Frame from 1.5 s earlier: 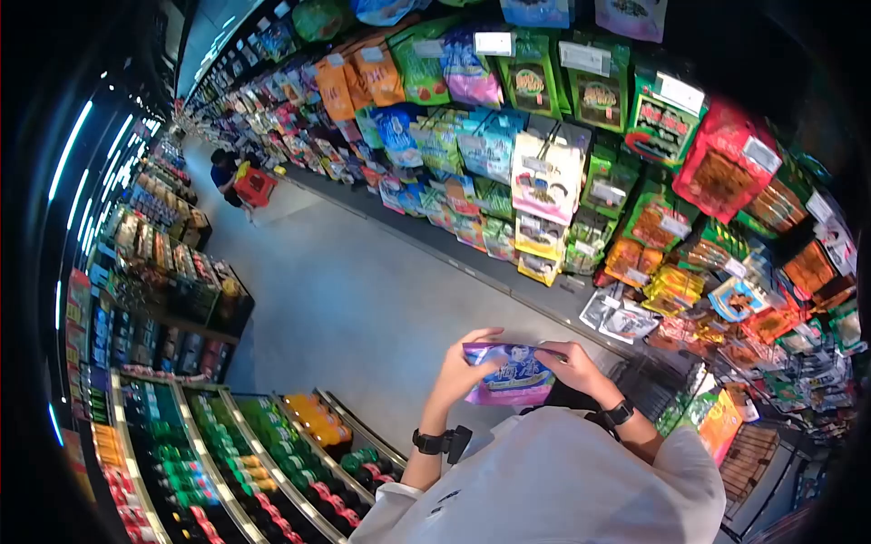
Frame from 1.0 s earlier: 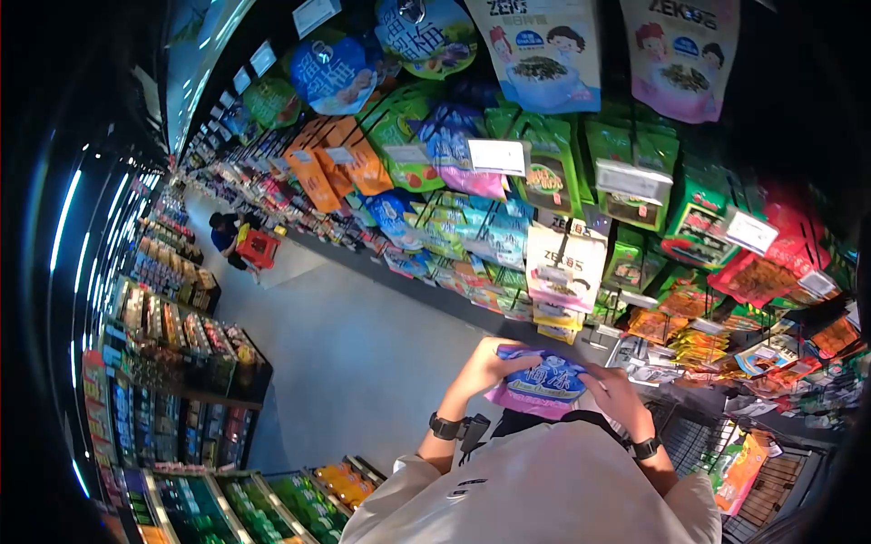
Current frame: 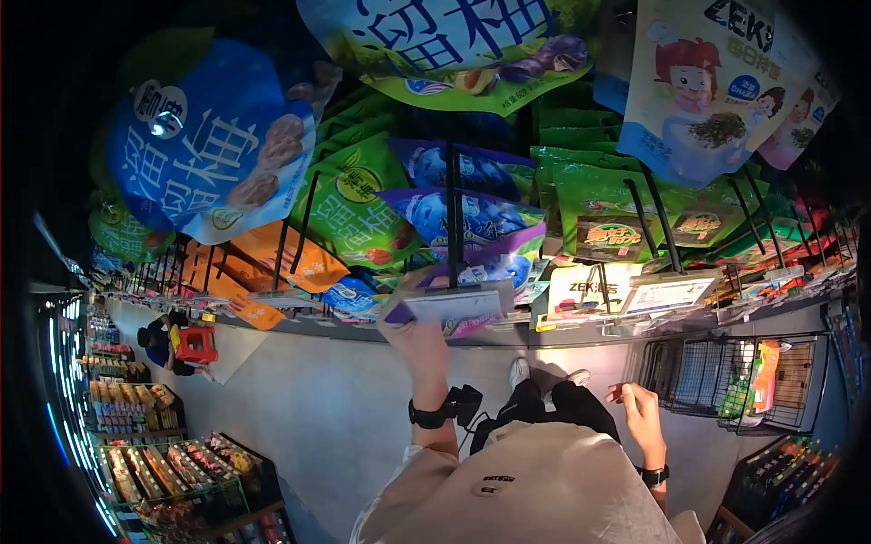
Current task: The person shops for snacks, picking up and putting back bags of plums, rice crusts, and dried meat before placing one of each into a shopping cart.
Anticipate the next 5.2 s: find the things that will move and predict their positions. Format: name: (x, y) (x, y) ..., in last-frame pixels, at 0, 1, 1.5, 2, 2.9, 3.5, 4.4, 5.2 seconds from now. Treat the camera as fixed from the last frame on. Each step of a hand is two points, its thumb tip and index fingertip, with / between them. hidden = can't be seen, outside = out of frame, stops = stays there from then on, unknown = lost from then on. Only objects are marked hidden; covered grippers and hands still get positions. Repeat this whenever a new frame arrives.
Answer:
purple and blue snack bag: (470, 279) (469, 276) (469, 252) (479, 244) (471, 244) stops
left hand: (439, 285)/(429, 274) (431, 264)/(422, 262) (438, 242)/(429, 238) (480, 262)/(445, 236) (480, 297)/(414, 297) (727, 428)/(729, 409) (751, 393)/(741, 383) (764, 433)/(750, 428)
right hand: (625, 386)/(615, 393) (621, 390)/(610, 394) (617, 389)/(605, 393) (617, 403)/(604, 407) (671, 487)/(658, 486) (715, 512)/(711, 507) (780, 395)/(780, 390) (760, 393)/(759, 392)

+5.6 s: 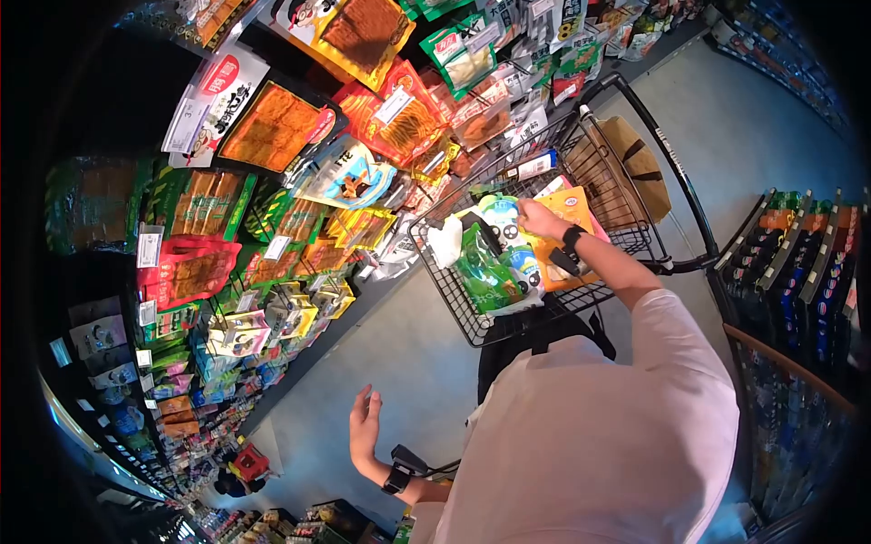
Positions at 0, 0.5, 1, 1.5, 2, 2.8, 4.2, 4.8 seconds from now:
round blue and green plum bag: (501, 218) (503, 219) (544, 200) (529, 345) (513, 415) (362, 483) (134, 425) (124, 418)
left hand: (376, 393)/(370, 386) (391, 459)/(385, 455) (394, 370)/(385, 357) (521, 377)/(525, 348) (507, 452)/(511, 430) (358, 512)/(345, 497) (139, 443)/(135, 437) (131, 434)/(130, 429)
right hand: (520, 219)/(519, 209) (508, 212)/(515, 207) (558, 210)/(557, 207) (554, 389)/(573, 357) (532, 424)/(534, 402) (387, 481)/(383, 474) (262, 377)/(269, 380) (266, 378)/(272, 379)

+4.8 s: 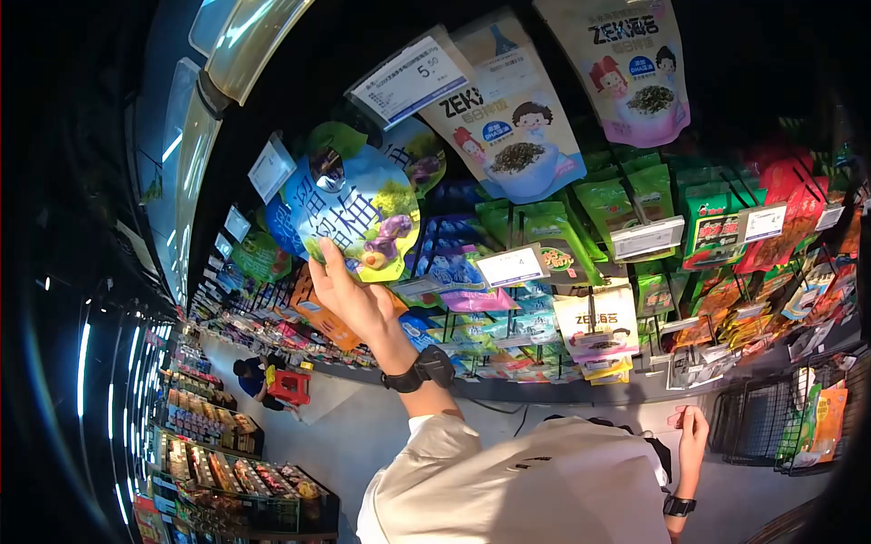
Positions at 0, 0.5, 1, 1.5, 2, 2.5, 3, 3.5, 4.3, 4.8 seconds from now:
round blue and green plum bag: (348, 204) (365, 173) (378, 171) (378, 171) (378, 171) (378, 171) (378, 171) (378, 171) (378, 171) hidden
white snack pouch: (805, 457) (805, 457) (805, 457) (805, 457) (805, 457) (805, 457) (805, 459) (806, 454) outside outside
left hand: (324, 241)/(326, 233) (361, 211)/(338, 213) (377, 222)/(340, 219) (473, 358)/(464, 337) (756, 426)/(757, 421) (830, 394)/(831, 391) (822, 400)/(820, 395) unknown
right hand: (689, 408)/(678, 414) (683, 423)/(671, 428) (667, 466)/(654, 470) (688, 525)/(679, 523) outside unknown

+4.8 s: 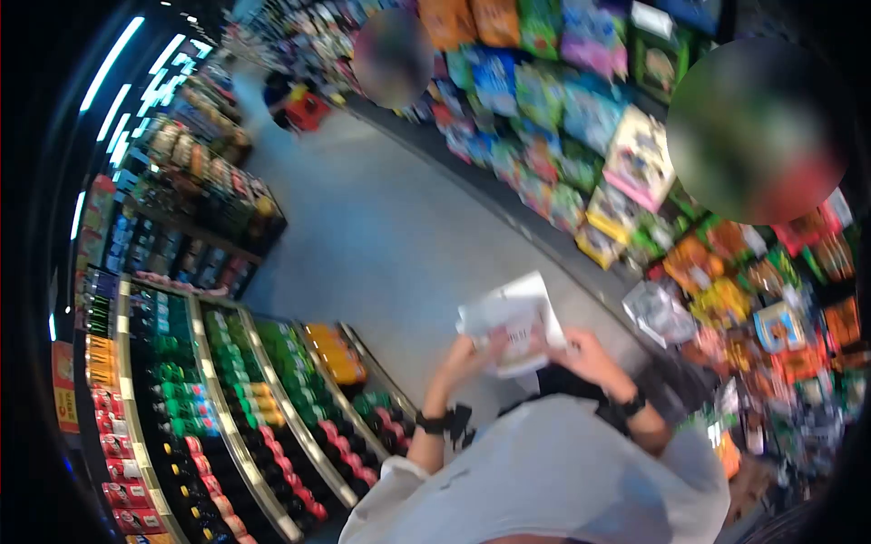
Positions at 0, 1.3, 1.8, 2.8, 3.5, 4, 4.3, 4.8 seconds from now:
white snack pouch: (510, 326) (342, 105) (336, 46) outside outside stops
left hand: (506, 344)/(507, 334) (340, 128)/(333, 103) (335, 56)/(329, 46) outside outside outside outside (355, 4)/(357, 1)
right hand: (546, 350)/(542, 343) (345, 118)/(348, 121) (363, 58)/(361, 63) (377, 41)/(376, 48) (372, 37)/(373, 45) (371, 48)/(371, 54) (369, 65)/(369, 71) (378, 132)/(377, 135)

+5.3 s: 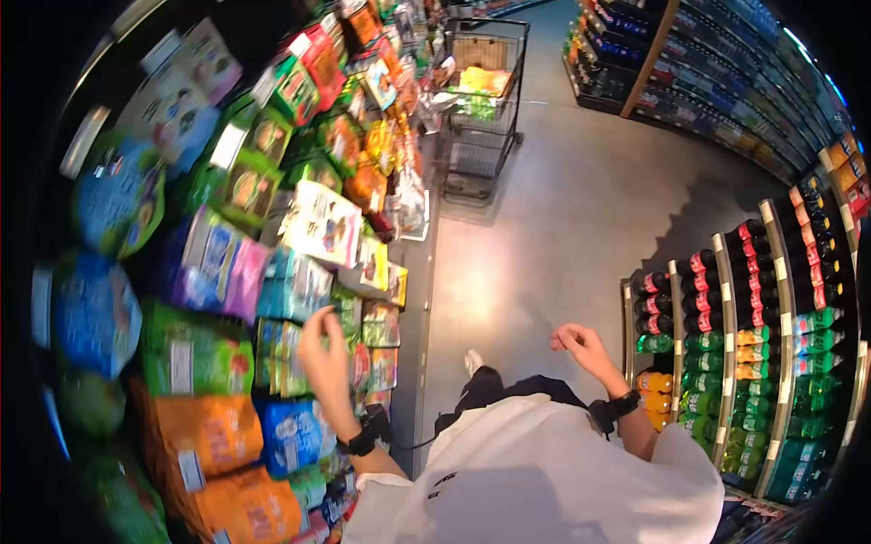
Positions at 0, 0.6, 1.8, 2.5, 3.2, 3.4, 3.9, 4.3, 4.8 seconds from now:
pink snack pouch: hidden hidden (486, 51) (473, 61) (507, 93) (575, 153) (556, 261) (509, 320) (503, 474)
left hand: (330, 319)/(329, 311) (532, 157)/(526, 154) (433, 78)/(428, 83) (483, 62)/(475, 71) (562, 125)/(558, 143) (584, 167)/(581, 188) (572, 261)/(578, 290) (519, 319)/(512, 356) (517, 490)/(512, 493)
right hand: (561, 335)/(553, 342) (615, 192)/(609, 199) (492, 55)/(491, 57) (481, 64)/(481, 65) (507, 74)/(502, 77) (556, 110)/(552, 118) (521, 209)/(515, 224) (489, 279)/(469, 304) (487, 443)/(482, 437)

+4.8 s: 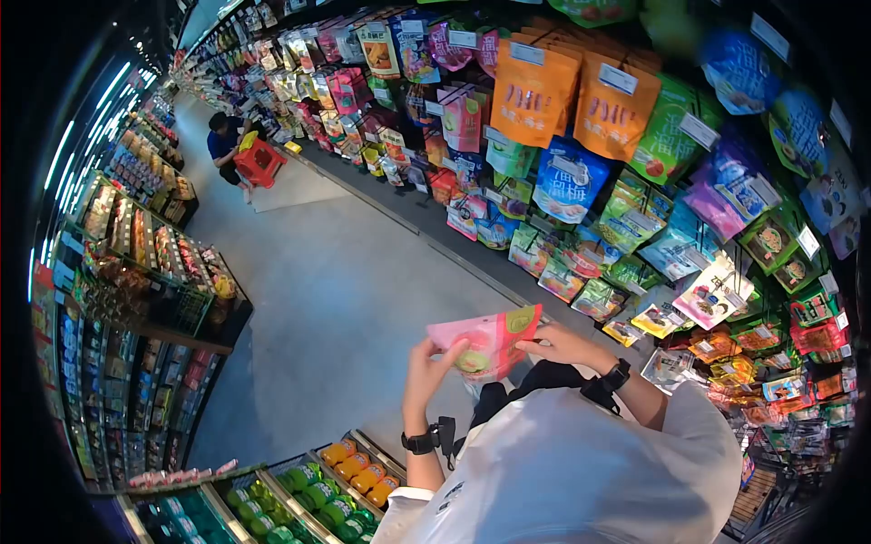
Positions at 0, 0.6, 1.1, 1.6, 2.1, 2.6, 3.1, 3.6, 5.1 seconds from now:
pink snack pouch: (485, 343) (443, 230) (438, 143) (438, 126) (438, 124) (458, 121) (466, 137) (441, 105) (441, 105)
left hand: (466, 346)/(460, 338) (426, 207)/(431, 210) (428, 131)/(432, 132) (428, 121)/(433, 122) (430, 115)/(436, 118) (447, 118)/(449, 120) (447, 139)/(446, 141) (403, 82)/(410, 81) outside
right hand: (522, 347)/(521, 344) (473, 230)/(475, 233) (496, 181)/(496, 186) (449, 184)/(450, 190) (439, 183)/(441, 190) (438, 182)/(440, 189) (433, 196)/(436, 201) (442, 203)/(445, 207) (459, 240)/(462, 243)

